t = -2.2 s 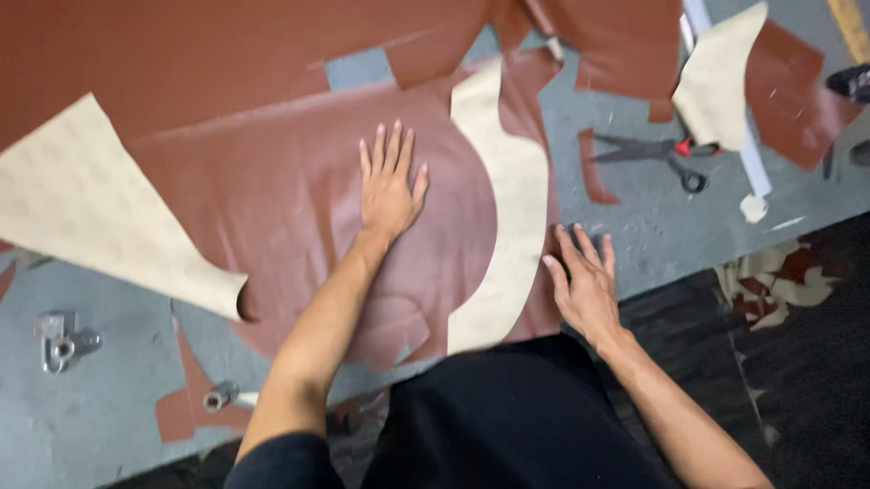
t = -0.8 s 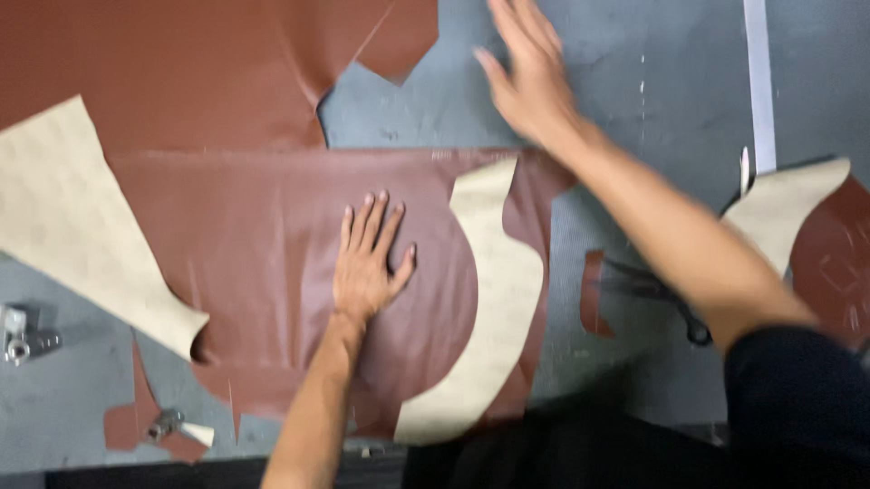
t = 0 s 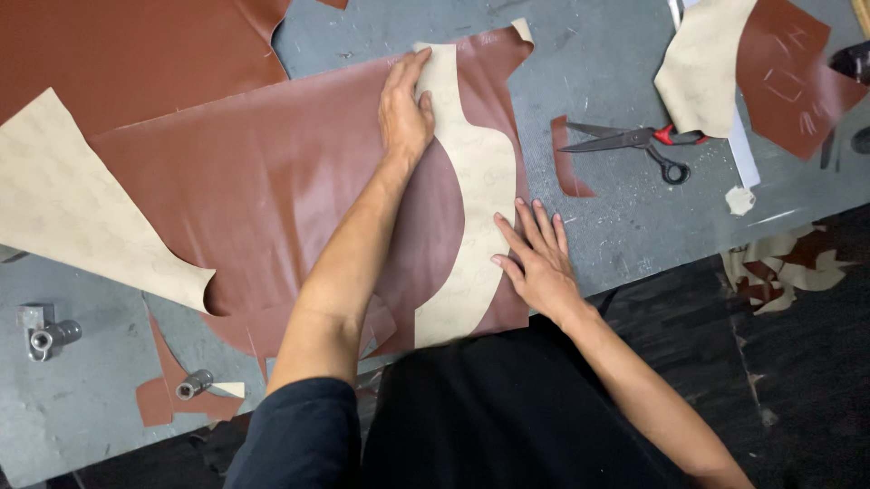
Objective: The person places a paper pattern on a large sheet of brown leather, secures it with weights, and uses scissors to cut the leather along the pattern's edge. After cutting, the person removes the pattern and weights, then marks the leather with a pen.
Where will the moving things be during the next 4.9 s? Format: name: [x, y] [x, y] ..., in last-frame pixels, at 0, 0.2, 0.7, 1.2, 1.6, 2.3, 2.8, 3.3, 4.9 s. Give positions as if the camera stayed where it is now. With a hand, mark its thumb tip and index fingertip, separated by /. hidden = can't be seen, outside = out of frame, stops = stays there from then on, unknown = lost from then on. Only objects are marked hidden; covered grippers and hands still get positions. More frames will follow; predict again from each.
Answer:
curved cream pattern piece: [488, 197] [488, 197] [489, 197] [489, 200] [493, 205] [486, 210] [481, 205] [485, 209] [470, 221]
left hand: [429, 85]/[427, 30] [428, 103]/[418, 56] [451, 200]/[448, 161] [461, 212]/[464, 168] [466, 212]/[472, 169] [449, 274]/[455, 217] [456, 244]/[456, 194] [487, 186]/[485, 137] [482, 194]/[476, 153]
right hand: [495, 261]/[496, 219] [494, 262]/[495, 219] [495, 267]/[501, 218] [491, 272]/[501, 221] [485, 278]/[501, 225] stops

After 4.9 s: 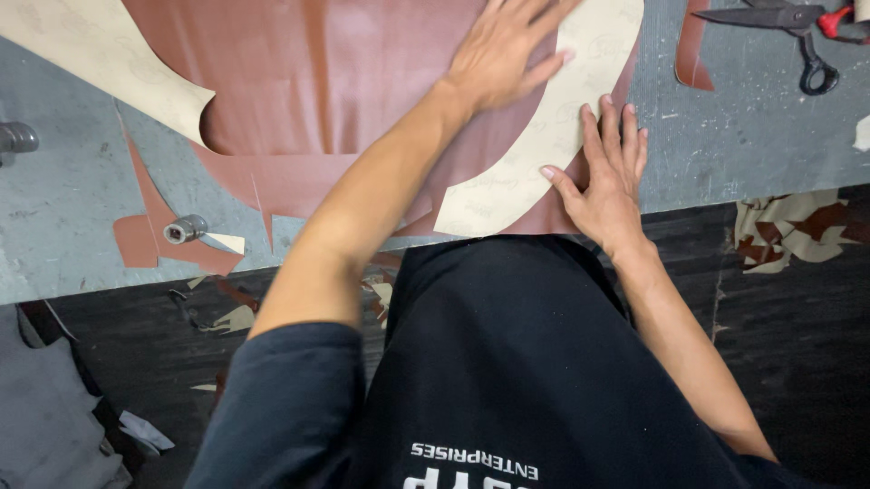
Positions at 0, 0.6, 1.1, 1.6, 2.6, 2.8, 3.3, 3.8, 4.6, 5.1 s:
curved cream pattern piece: [587, 68] outside outside outside outside outside outside outside outside [694, 3]
brown leather sheet with cream backing: [313, 61] [313, 61] [313, 61] outside outside outside outside outside [362, 27] [364, 38]
red and black scissors: [799, 19] [799, 19] [810, 0] outside stops
left hand: [575, 54]/outside [451, 180]/[449, 140] [486, 114]/[493, 59] [493, 109]/[501, 54] [529, 102]/[538, 45] [529, 101]/[537, 44] [535, 99]/[541, 42] [539, 98]/[545, 38] [528, 170]/[537, 95] [511, 210]/[542, 121]
right hand: [543, 172]/[587, 109] [613, 129]/[642, 80] [777, 18]/outside [721, 49]/[743, 10] [656, 101]/[667, 55] [657, 100]/[668, 54] [659, 97]/[673, 52] [667, 96]/[684, 46] [687, 113]/[732, 44] [604, 161]/[635, 86]

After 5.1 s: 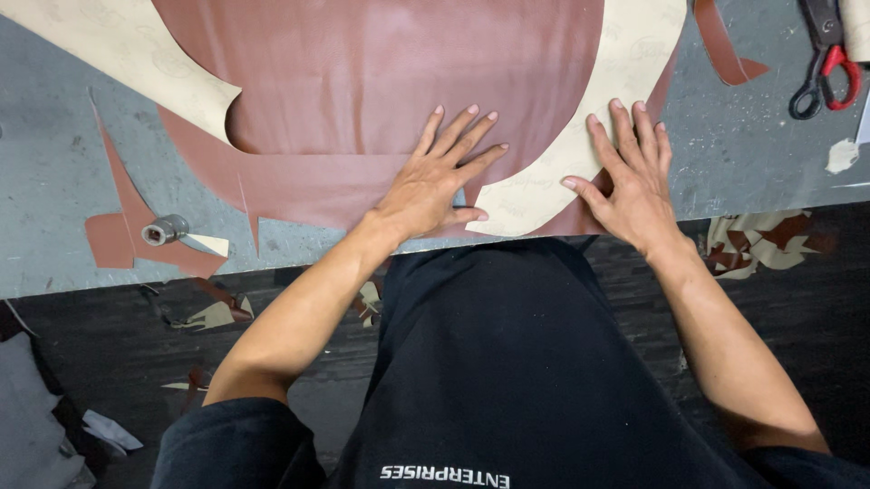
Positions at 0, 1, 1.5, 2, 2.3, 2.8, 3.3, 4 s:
curved cream pattern piece: [628, 65] [630, 39] [634, 63] stops
brown leather sheet with cream backing: [347, 61] [341, 10] stops
silver padlock: hidden outside outside outside outside [139, 87] [550, 190] [565, 178]
left hand: [479, 227]/[508, 148] [91, 144]/[32, 133] unknown
right hand: [563, 186]/[591, 119] [522, 214]/[529, 154] [586, 194]/[613, 135] [614, 204]/[650, 150] [624, 192]/[659, 141] [693, 154]/[731, 105] [706, 158]/[739, 114] [565, 207]/[577, 170]

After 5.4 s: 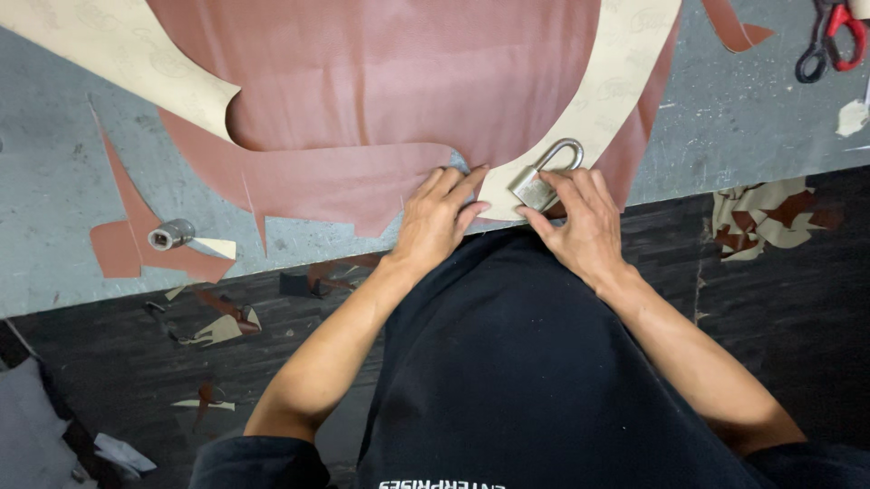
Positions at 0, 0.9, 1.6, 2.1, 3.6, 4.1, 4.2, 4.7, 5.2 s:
curved cream pattern piece: [628, 54] [640, 25] [650, 14] outside [657, 3] [655, 9] stops
left hand: [487, 209]/[486, 168] [552, 150]/[562, 125] [630, 88]/[633, 60] [657, 63]/[656, 37] [656, 69]/[653, 43] [655, 73]/[652, 48] [653, 73]/[650, 48] [649, 76]/[647, 51] [648, 78]/[645, 53]
right hand: [521, 212]/[543, 174] [582, 164]/[589, 139] [686, 50]/[690, 22] outside [703, 0]/outside [700, 4]/outside stops

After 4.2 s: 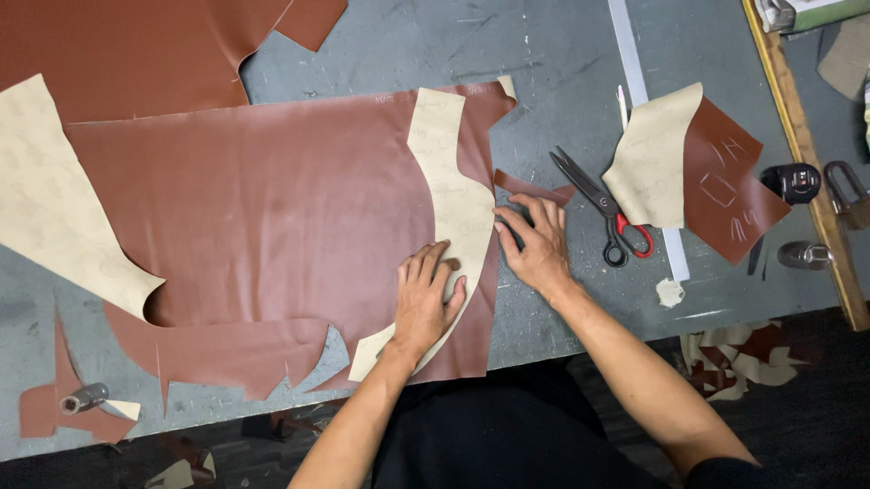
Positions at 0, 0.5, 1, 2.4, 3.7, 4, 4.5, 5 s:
curved cream pattern piece: [464, 234] [463, 234] [462, 235] [457, 229] [444, 243] stops
silver padlock: [411, 353] [411, 353] [411, 353] [411, 353] [396, 358] [389, 361] stops
left hand: [461, 281]/[454, 264] [460, 282]/[453, 266] [459, 283]/[453, 267] [313, 379]/[311, 370] [363, 378]/[336, 384] [361, 379]/[336, 385] stops
right hand: [498, 229]/[497, 211] [498, 230]/[496, 213] [497, 230]/[495, 213] [488, 243]/[486, 225] [403, 385]/[370, 361] [397, 387]/[363, 364] [393, 390]/[357, 366] [393, 389]/[356, 366]

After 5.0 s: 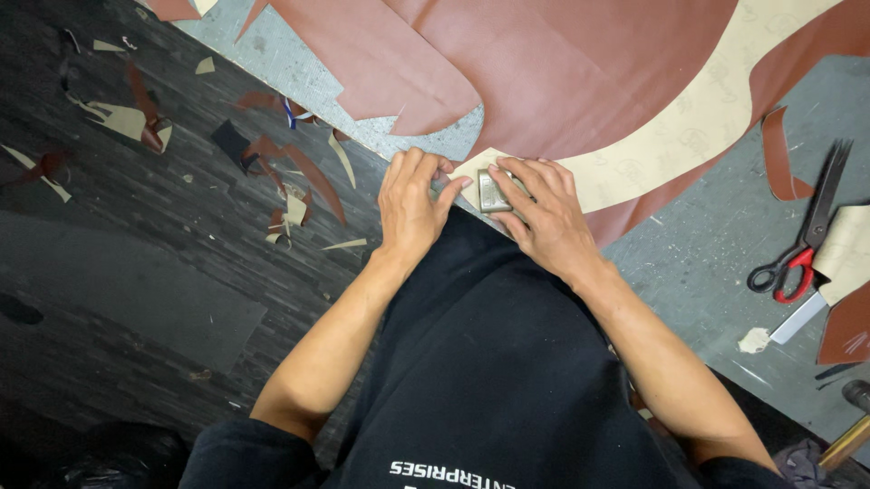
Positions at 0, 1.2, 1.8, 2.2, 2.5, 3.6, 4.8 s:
curved cream pattern piece: [687, 129] [684, 128] [695, 115] [688, 122] [683, 121] [661, 134] [687, 106]
left hand: [467, 182]/[448, 172] [578, 203]/[598, 185] [605, 184]/[626, 158] [784, 13]/outside [777, 23]/outside [767, 45]/outside outside
right hand: [493, 221]/[491, 169] [672, 183]/[705, 149] [790, 65]/[830, 22] [810, 44]/[852, 8] [796, 43]/outside [747, 188]/[790, 159] unknown

